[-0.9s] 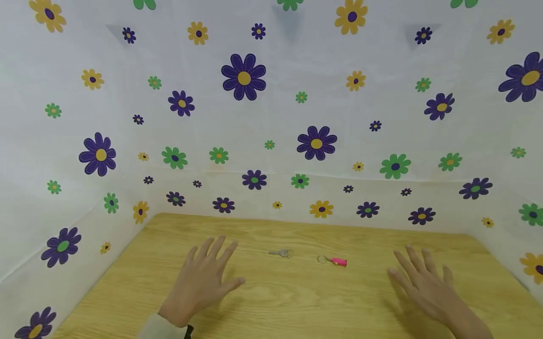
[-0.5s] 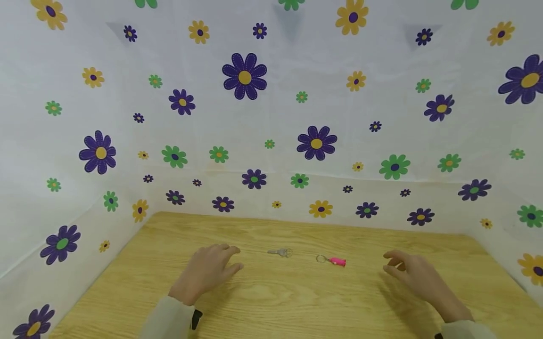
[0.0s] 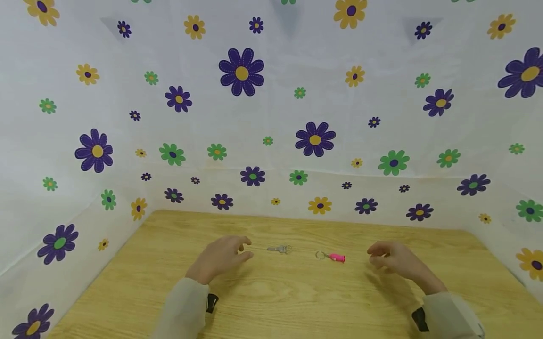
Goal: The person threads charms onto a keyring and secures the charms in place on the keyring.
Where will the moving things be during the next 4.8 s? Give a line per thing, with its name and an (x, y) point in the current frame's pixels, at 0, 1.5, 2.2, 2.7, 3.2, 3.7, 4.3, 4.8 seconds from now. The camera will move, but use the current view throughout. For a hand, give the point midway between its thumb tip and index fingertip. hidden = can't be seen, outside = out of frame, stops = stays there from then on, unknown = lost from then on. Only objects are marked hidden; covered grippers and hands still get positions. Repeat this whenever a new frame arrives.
pink charm with keyring: (333, 257) (333, 257) (335, 257) (336, 257) (336, 257) (338, 256) (346, 254) (341, 255)
left hand: (254, 248) (268, 235) (281, 241) (284, 244) stops
right hand: (367, 254) (340, 241) (331, 250) (329, 254) (331, 256) (332, 253) stops

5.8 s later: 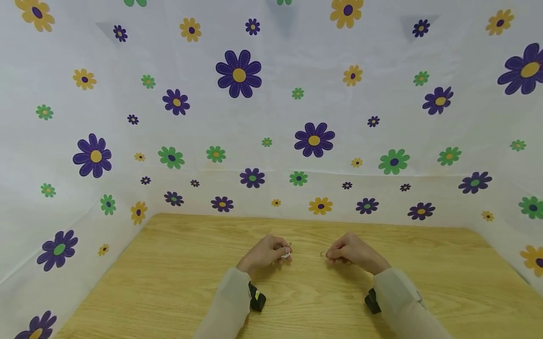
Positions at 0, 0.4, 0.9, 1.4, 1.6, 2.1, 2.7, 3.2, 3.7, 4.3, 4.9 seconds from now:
silver key with ring: (285, 253) (288, 255) (290, 256) (292, 257) (293, 257) (298, 258) stops
left hand: (292, 250) (293, 248) (296, 250) (298, 249) (299, 249) (305, 250) stops
right hand: (327, 254) (325, 258) (322, 259) (317, 260) (318, 259) (318, 256) (315, 256) (316, 251) stops

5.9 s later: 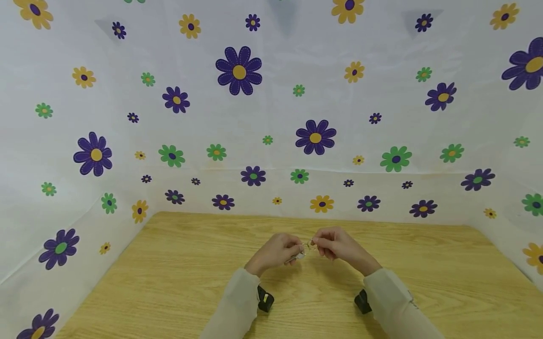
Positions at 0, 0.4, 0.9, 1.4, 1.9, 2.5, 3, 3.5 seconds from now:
silver key with ring: (299, 255) (299, 255) (299, 254) (299, 252) (297, 248) (294, 243) (292, 241) (293, 239)
left hand: (304, 249) (304, 249) (305, 248) (304, 245) (301, 240) (297, 239) (293, 237) (290, 235)
right hand: (313, 241) (314, 239) (312, 241) (314, 238) (314, 242) (319, 242) (323, 241) (326, 238)

